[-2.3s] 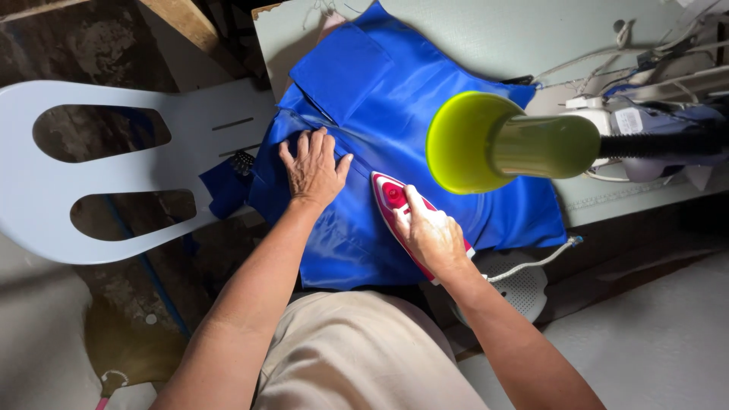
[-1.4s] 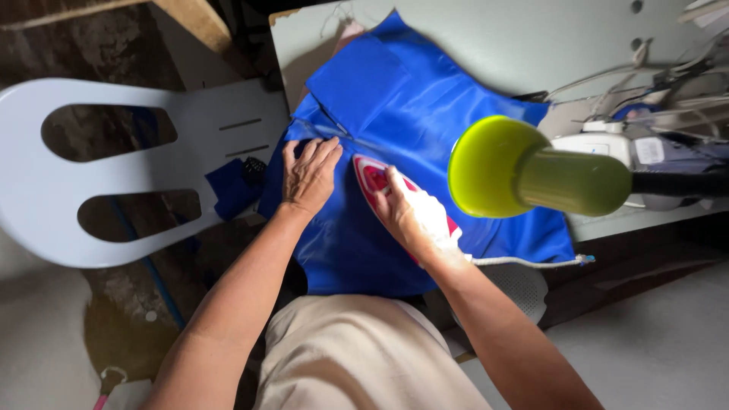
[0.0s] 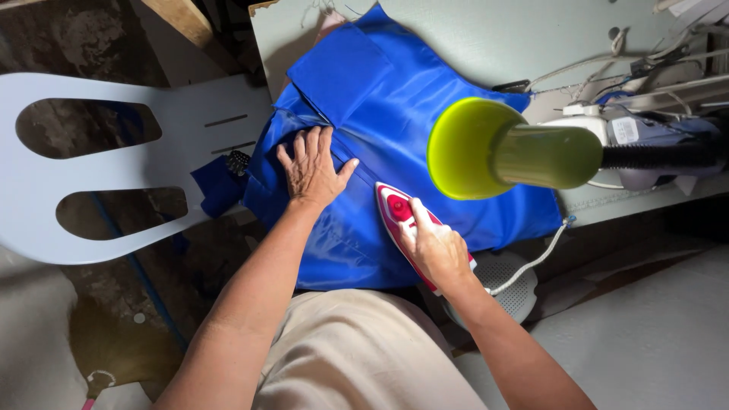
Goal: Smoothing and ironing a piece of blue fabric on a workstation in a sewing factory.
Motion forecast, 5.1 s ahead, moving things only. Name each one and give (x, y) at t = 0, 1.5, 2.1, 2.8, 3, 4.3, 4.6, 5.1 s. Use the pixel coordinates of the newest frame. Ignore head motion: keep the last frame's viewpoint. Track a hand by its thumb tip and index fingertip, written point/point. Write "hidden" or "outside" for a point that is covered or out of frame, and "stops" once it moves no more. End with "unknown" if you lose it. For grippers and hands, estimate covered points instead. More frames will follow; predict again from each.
red and white iron: (419, 236) (481, 300) (425, 252) (404, 213) (402, 218) (397, 213) (391, 207) (384, 200)
blue satin fabric: (393, 159) (394, 178) (414, 191) (412, 174) stops
left hand: (353, 164)/(329, 130) (415, 240)/(416, 202) (350, 169)/(344, 163) (361, 152)/(337, 112) (359, 154)/(330, 104) (333, 145)/(301, 109) (323, 137)/(300, 104) (320, 135)/(299, 101)
right hand: (402, 225)/(411, 199) (480, 284)/(481, 259) (421, 239)/(425, 215) (384, 203)/(394, 180) (385, 204)/(396, 180) (378, 196)/(390, 173) (368, 190)/(380, 166) (362, 186)/(373, 163)

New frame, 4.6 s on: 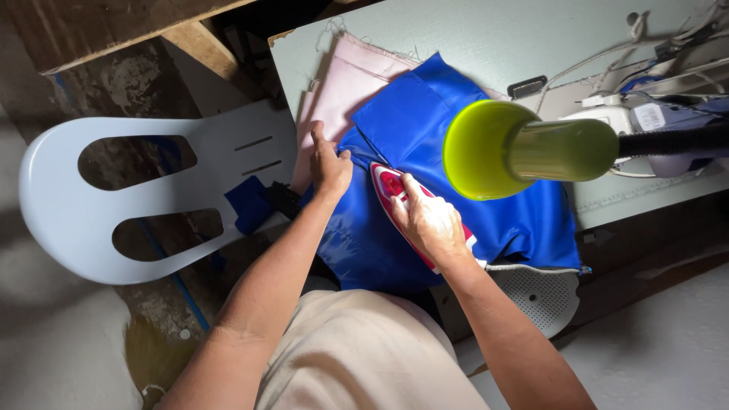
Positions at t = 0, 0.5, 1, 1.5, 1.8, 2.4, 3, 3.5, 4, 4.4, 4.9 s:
red and white iron: (415, 214) (407, 208) (392, 188) (376, 179) (373, 181) (390, 200) (404, 206) (422, 230) (425, 233) (427, 229) (415, 228)
left hand: (344, 152)/(320, 123) (341, 150)/(319, 120) (341, 147)/(327, 122) (333, 148)/(286, 134) (322, 144)/(277, 132) (359, 177)/(341, 136) (362, 185)/(353, 147) (363, 162)/(360, 147) (380, 165)/(374, 166) (377, 174)/(377, 173) (383, 167)/(377, 161)
right hand: (391, 199)/(400, 175) (385, 196)/(394, 173) (365, 184)/(376, 160) (348, 165)/(360, 143) (345, 164)/(358, 142) (365, 178)/(379, 160) (384, 194)/(396, 172) (403, 219)/(414, 195) (405, 221)/(417, 199) (405, 224)/(416, 200) (394, 217)/(405, 195)

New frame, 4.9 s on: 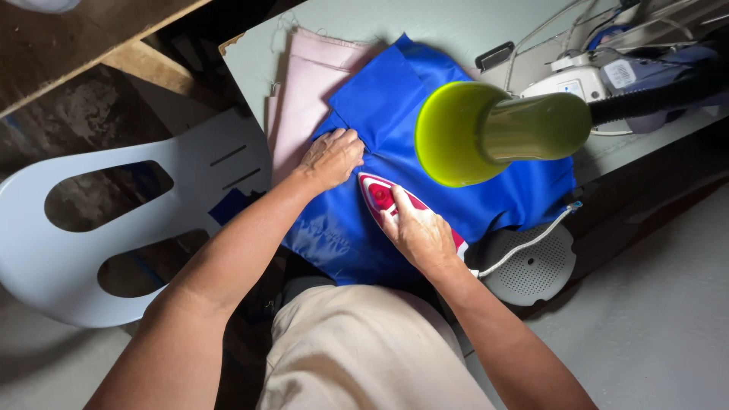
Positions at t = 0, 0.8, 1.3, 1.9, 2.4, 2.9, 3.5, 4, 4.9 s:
red and white iron: (406, 219) (421, 227) (396, 202) (369, 177) (352, 167) (357, 174) (340, 162) (348, 166) (386, 196)
blue satin fabric: (410, 171) (412, 174) (417, 169) (409, 160) (411, 156) (411, 161) (405, 159) (407, 158) (411, 165)
left hand: (364, 159)/(357, 154) (339, 153)/(339, 161) (336, 153)/(323, 136) (313, 145)/(267, 120) (314, 166)/(279, 153) (310, 165)/(277, 152) (310, 164)/(284, 150) (307, 161)/(274, 143) (339, 174)/(326, 136)
right hand: (383, 212)/(391, 186) (399, 214)/(412, 193) (372, 195)/(380, 169) (338, 175)/(348, 149) (320, 162)/(331, 135) (323, 162)/(335, 138) (305, 157)/(319, 132) (315, 155)/(327, 133) (358, 182)/(370, 160)

